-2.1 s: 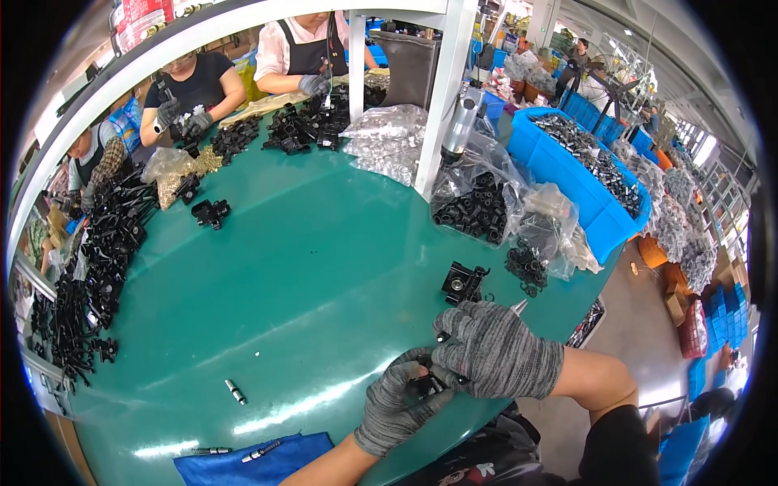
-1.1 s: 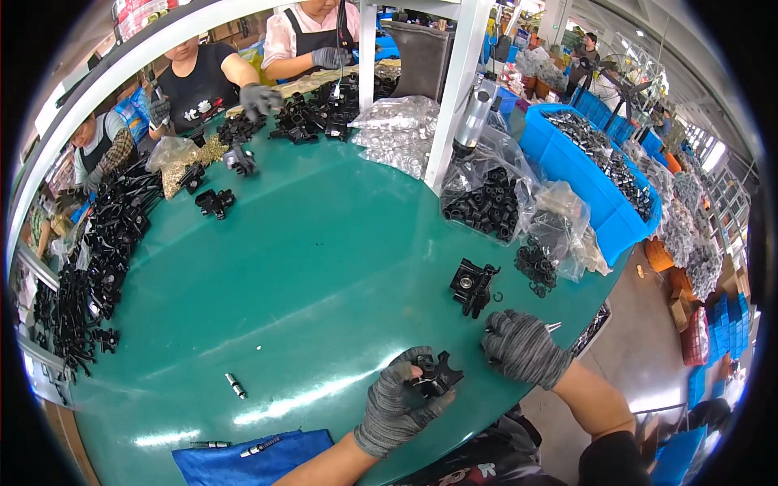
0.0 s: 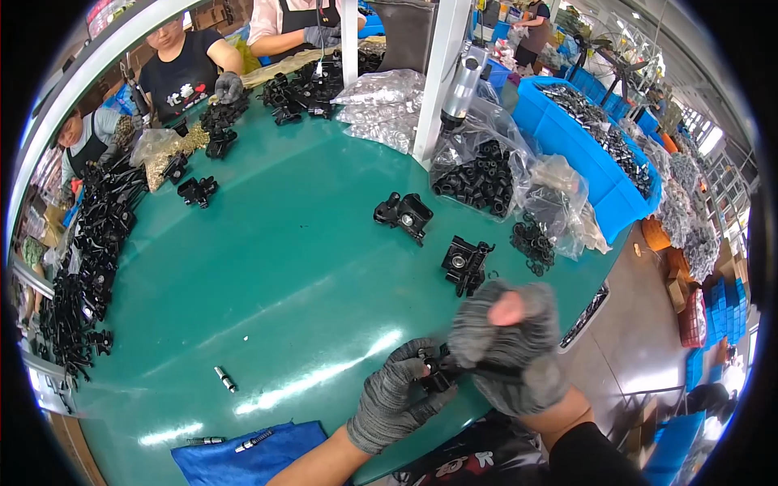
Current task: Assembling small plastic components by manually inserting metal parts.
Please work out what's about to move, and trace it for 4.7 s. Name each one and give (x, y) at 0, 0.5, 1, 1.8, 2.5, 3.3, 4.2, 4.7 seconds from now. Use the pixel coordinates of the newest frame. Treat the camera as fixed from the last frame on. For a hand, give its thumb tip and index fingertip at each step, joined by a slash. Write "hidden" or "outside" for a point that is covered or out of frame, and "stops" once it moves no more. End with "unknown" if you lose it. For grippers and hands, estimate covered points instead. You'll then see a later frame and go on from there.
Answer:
black plastic housing: (439, 371) (436, 368) (372, 322) (197, 307) (104, 286) (104, 286) hidden hidden
black plastic housing: (466, 264) (466, 264) (466, 264) (488, 244) (403, 336) (413, 383) (434, 347) (449, 352)
black-handled pliers: (484, 369) (491, 373) (514, 352) (462, 391) (289, 381) (467, 372) (531, 259) (518, 259)
metal piston with spring: (253, 441) (253, 441) (253, 441) (243, 446) (236, 449) (436, 373) (400, 350) hidden
left hand: (444, 392)/(428, 358) (447, 393)/(429, 363) (365, 343)/(320, 298) (471, 284)/(473, 251) (419, 324)/(399, 302) (444, 395)/(419, 339) (428, 386)/(393, 334) (434, 396)/(413, 341)
right hand: (536, 366)/(487, 307) (570, 367)/(515, 306) (577, 317)/(540, 271) (457, 348)/(420, 353) (262, 443)/(260, 428) (437, 374)/(434, 355) (563, 231)/(550, 218) (531, 224)/(540, 204)

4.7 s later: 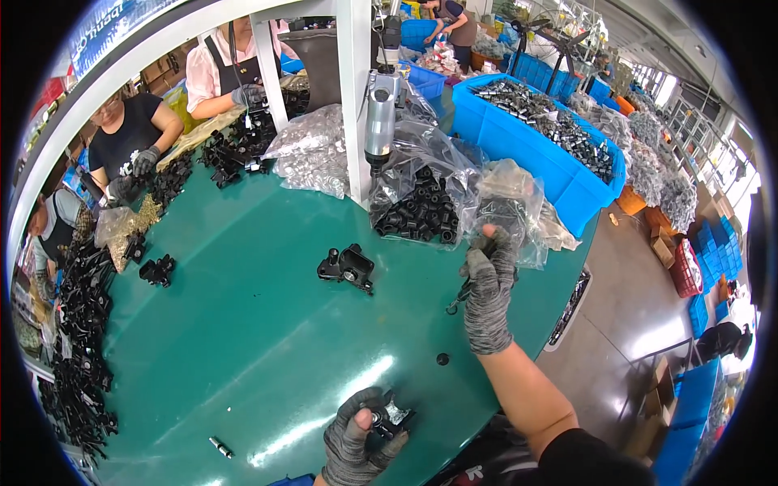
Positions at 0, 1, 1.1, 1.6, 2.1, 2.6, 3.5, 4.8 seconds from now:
black plastic housing: (388, 419) (394, 421) (392, 427) (397, 420) (394, 427) (398, 425) (392, 430) (210, 404)
black-handled pliers: (466, 292) (397, 450) (397, 458) (523, 378) (440, 413) (416, 405) (406, 476) (465, 346)
left hand: (406, 439)/(365, 401) (424, 434)/(388, 391) (429, 433)/(394, 392) (424, 431)/(386, 398) (427, 436)/(392, 399) (429, 427)/(387, 385) (428, 435)/(392, 396) (211, 405)/(184, 386)
right hand: (473, 253)/(480, 227) (441, 471)/(415, 426) (423, 480)/(406, 441) (494, 381)/(514, 358) (412, 420)/(415, 403) (393, 428)/(390, 407) outside/(402, 461) (513, 273)/(488, 273)

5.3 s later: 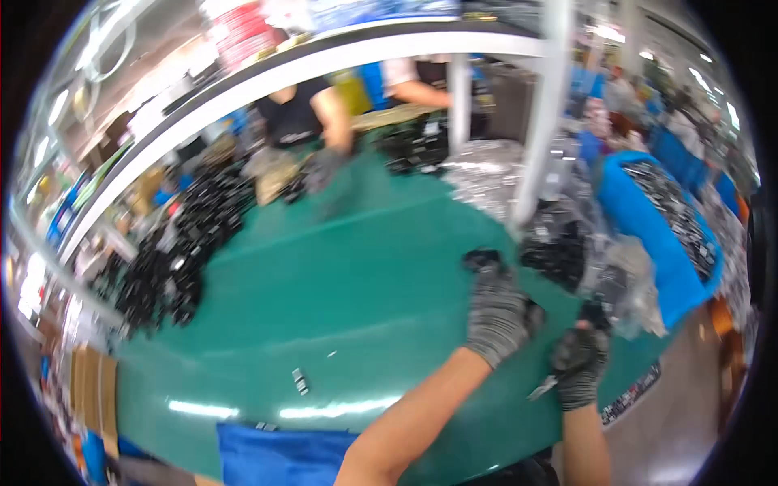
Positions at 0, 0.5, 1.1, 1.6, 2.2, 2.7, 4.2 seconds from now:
black plastic housing: (530, 316) (511, 359) (479, 413) (481, 406) (460, 409) (482, 416) (475, 420)
black-handled pliers: (553, 380) (325, 381) (519, 335) (583, 373) (623, 331) (587, 348) (583, 347)
metal piston with spring: (265, 426) (265, 426) (492, 331) (476, 368) (460, 401) hidden hidden
left hand: (532, 311)/(518, 283) (488, 417)/(492, 395) (495, 427)/(490, 380) (493, 431)/(488, 387) (471, 431)/(440, 371) (477, 433)/(476, 390) (480, 446)/(478, 394)
right hand: (601, 331)/(582, 322) (275, 416)/(279, 404) (492, 355)/(495, 341) (518, 413)/(510, 399) (624, 338)/(634, 315) (608, 329)/(607, 307) (610, 329)/(609, 302)

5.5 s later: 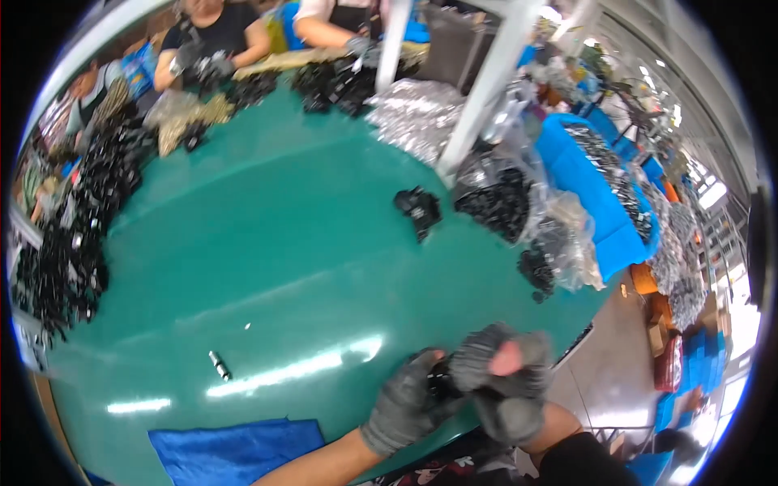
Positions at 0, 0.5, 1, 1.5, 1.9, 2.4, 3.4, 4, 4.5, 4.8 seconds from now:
black plastic housing: (442, 380) (434, 369) (416, 366) (426, 367) (430, 372) (440, 375) (435, 375) hidden hidden hidden
black-handled pliers: (489, 394) (498, 352) (479, 344) (464, 338) (522, 305) (511, 345) (483, 371) (491, 329) (493, 335) (494, 338)
left hand: (462, 409)/(444, 361) (448, 392)/(436, 352) (427, 387)/(405, 341) (439, 395)/(420, 336) (446, 398)/(427, 341) (448, 394)/(443, 347) (442, 400)/(433, 371) (277, 289)/(241, 258) (416, 257)/(422, 241) (422, 235)/(423, 205)
right hand: (502, 434)/(504, 371) (496, 368)/(499, 348) (497, 227)/(497, 208) (467, 337)/(454, 320) (464, 376)/(449, 360) (580, 369)/(511, 293) (574, 376)/(518, 318) (548, 279)/(521, 266) (471, 308)/(461, 290) (437, 350)/(449, 316)

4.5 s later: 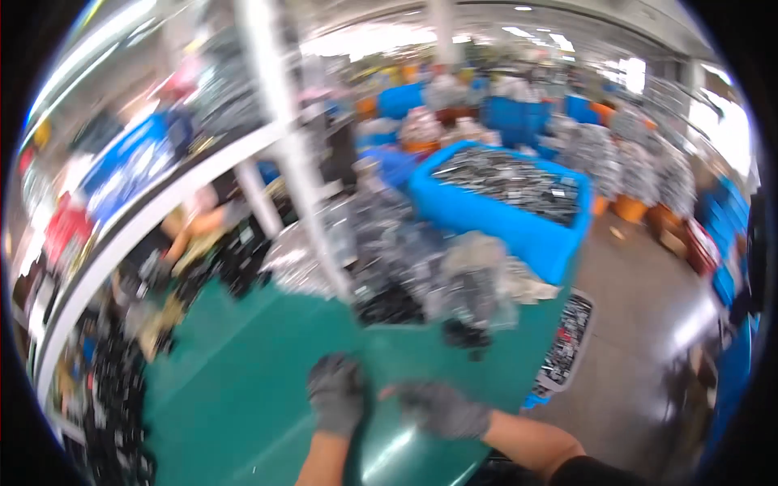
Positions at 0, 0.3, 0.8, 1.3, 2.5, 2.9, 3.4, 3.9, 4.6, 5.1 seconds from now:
black-handled pliers: (455, 406) (464, 407) hidden hidden hidden hidden (430, 408) stops
left hand: (357, 373)/(355, 359) (354, 354)/(339, 332) (466, 329)/(464, 307) (543, 275)/(540, 270) (490, 198)/(451, 220) (477, 197)/(450, 216) (472, 196)/(465, 218) (479, 201)/(472, 218) (478, 208)/(462, 221) (490, 184)/(489, 200)
right hand: (403, 402)/(392, 389) (397, 441)/(398, 411) (456, 458)/(446, 437) (519, 188)/(512, 185) (515, 159)/(520, 162) (493, 167)/(506, 169) (490, 174)/(503, 171) (492, 170)/(499, 175) (490, 176)/(490, 177) (491, 192)/(488, 187)

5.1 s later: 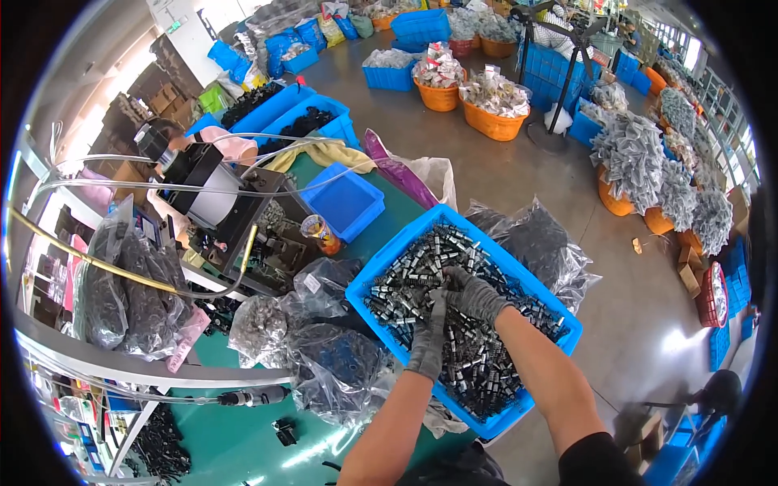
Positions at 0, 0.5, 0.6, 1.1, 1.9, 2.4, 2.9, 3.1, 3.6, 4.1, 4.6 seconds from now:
handful of metal pistons: hidden (435, 299) (432, 298) (435, 302) (444, 277) (354, 383) outside outside (237, 484) stops
left hand: (436, 300)/(439, 299) (423, 306)/(437, 308) (421, 306)/(432, 304) (432, 314)/(432, 305) (427, 287)/(428, 272) (358, 396)/(352, 368) outside/(241, 485) outside/(239, 485) outside outside (393, 387)/(381, 364)
right hand: (440, 299)/(447, 271) (435, 312)/(445, 285) (435, 313)/(446, 288) (443, 317)/(449, 298) (450, 290)/(450, 264) (370, 388)/(363, 357) outside/(231, 481) (241, 485)/(234, 477) outside/(242, 474) outside/(258, 477) (427, 335)/(443, 308)

